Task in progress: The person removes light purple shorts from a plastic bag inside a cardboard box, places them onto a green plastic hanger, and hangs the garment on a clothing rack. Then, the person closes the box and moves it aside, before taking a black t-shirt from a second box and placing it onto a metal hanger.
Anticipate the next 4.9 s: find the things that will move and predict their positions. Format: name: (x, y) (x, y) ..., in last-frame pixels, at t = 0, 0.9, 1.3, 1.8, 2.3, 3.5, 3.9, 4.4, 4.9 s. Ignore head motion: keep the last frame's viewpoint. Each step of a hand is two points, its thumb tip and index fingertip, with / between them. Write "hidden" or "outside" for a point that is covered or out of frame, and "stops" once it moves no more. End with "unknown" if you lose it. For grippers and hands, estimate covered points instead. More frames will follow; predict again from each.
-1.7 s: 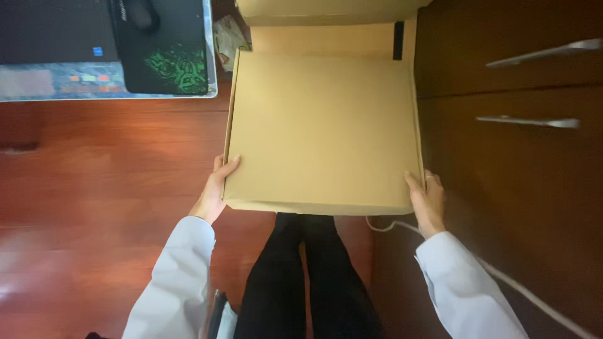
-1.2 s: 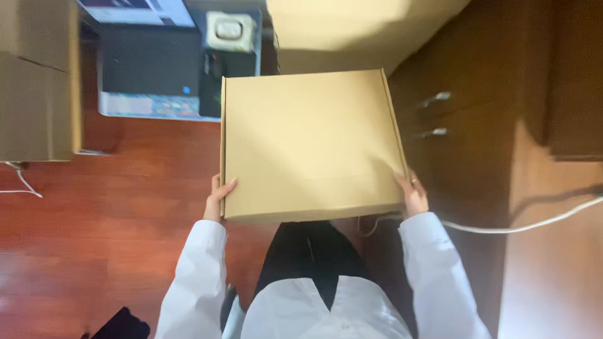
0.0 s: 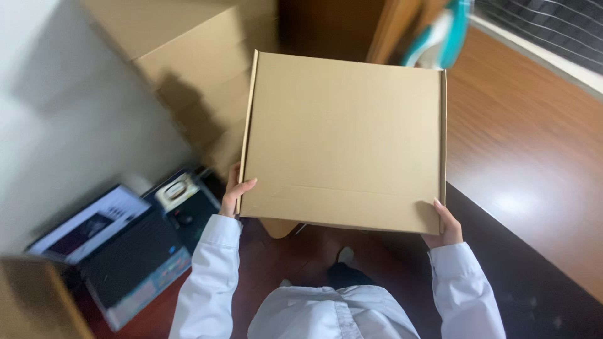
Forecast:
brown cardboard box: (344, 143) (493, 191) (517, 172) (529, 155) (576, 138) outside outside stops
left hand: (256, 180)/(248, 163) (435, 154)/(433, 149) (435, 126)/(440, 129) (459, 127)/(456, 133) (508, 66)/(508, 84) outside outside (527, 62)/(531, 69) (479, 149)/(476, 115)
right hand: (436, 206)/(428, 198) (571, 292)/(569, 281) (591, 270)/(602, 267) (588, 252)/(585, 249) outside outside outside outside (541, 192)/(577, 184)

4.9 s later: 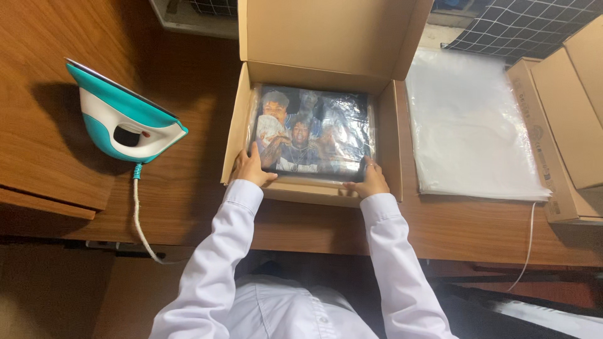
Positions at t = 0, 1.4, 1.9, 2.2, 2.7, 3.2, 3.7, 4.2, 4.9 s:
clear plastic bag: (313, 134) (316, 126) (318, 132) (311, 143) (312, 145) (311, 146) (314, 146) stops
black graphic t-shirt: (313, 134) (315, 119) (315, 118) (311, 127) stops
left hand: (276, 177)/(253, 143) (264, 138)/(261, 142) (256, 128)/(242, 95) (237, 144)/(229, 132) (234, 150)/(223, 137) (319, 175)/(319, 161) (316, 168)/(313, 161) (297, 149)/(299, 145) (286, 142)/(279, 146)
right hand: (346, 185)/(366, 157) (367, 156)/(369, 158) (381, 154)/(401, 128) (387, 168)/(400, 161) (389, 172)/(390, 166) (389, 174)/(388, 166) (416, 169)/(407, 168) (398, 165)/(403, 157) (316, 166)/(323, 168)

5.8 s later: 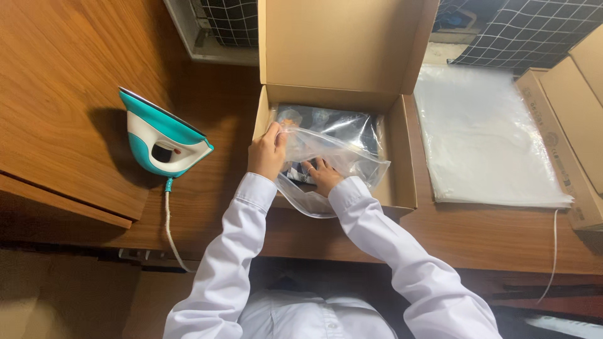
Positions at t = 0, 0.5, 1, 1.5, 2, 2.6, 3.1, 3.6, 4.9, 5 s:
clear plastic bag: (330, 155) (326, 153) (388, 136) (397, 101) (343, 82) (333, 113) (325, 125) stops
black graphic t-shirt: (326, 146) (322, 142) (341, 133) (398, 101) (577, 116) (551, 145) (422, 170) (417, 218) outside outside
left hand: (284, 134)/(281, 136) (284, 142)/(281, 138) (276, 102)/(262, 96) (278, 74)/(284, 87) (248, 73)/(254, 80) (280, 76)/(257, 68) (396, 140)/(376, 99) (418, 183)/(392, 112) (481, 266)/(470, 245) (492, 303)/(478, 268)
right hand: (314, 192)/(304, 160) (320, 155)/(316, 150) (378, 108)/(373, 115) (459, 98)/(446, 103) outside outside (450, 153)/(445, 146) (436, 180)/(425, 174) outside outside

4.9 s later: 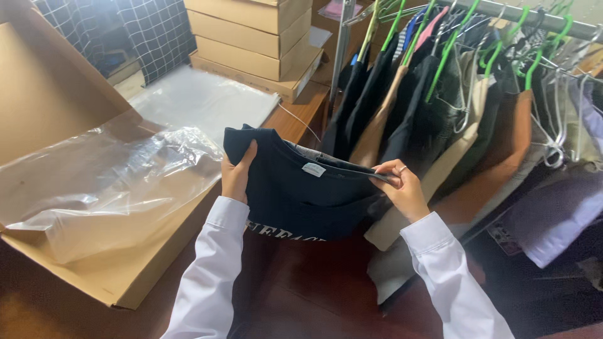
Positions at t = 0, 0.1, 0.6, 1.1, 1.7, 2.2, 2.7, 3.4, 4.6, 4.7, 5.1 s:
black graphic t-shirt: (306, 193) (318, 199) (395, 261) (449, 292) (453, 295) (449, 263) (471, 228) (540, 273) (563, 245) (565, 244) (571, 246)
left hand: (262, 138)/(254, 139) (277, 142)/(263, 141) (349, 204)/(345, 197) (398, 221)/(393, 225) (409, 195)/(406, 202) (432, 148)/(426, 158) (441, 135)/(432, 146) (533, 161)/(514, 171) (577, 153)/(558, 165) (576, 153)/(557, 165) (557, 152)/(547, 158)
right hand: (372, 178)/(381, 173) (385, 185)/(389, 179) (477, 234)/(478, 248) (541, 276)/(539, 289) (557, 252)/(571, 273) (565, 209)/(581, 226) (578, 212)/(599, 221) outside outside outside outside

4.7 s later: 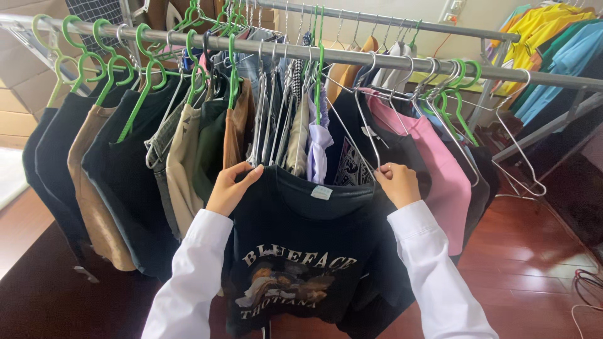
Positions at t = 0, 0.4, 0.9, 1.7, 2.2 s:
black graphic t-shirt: (303, 256) (302, 258) (303, 275) (369, 329) outside
metal wire hanger: (356, 118) (362, 117) (384, 131) (356, 170) (339, 199)
left hand: (261, 167)/(255, 181) (258, 167)/(257, 175) (289, 194)/(281, 190) (358, 216)/(359, 229) (339, 225)/(321, 249)
right hand: (378, 172)/(380, 171) (381, 153)/(377, 170) (403, 185)/(396, 206) (427, 262)/(420, 290) (390, 283)/(370, 268)

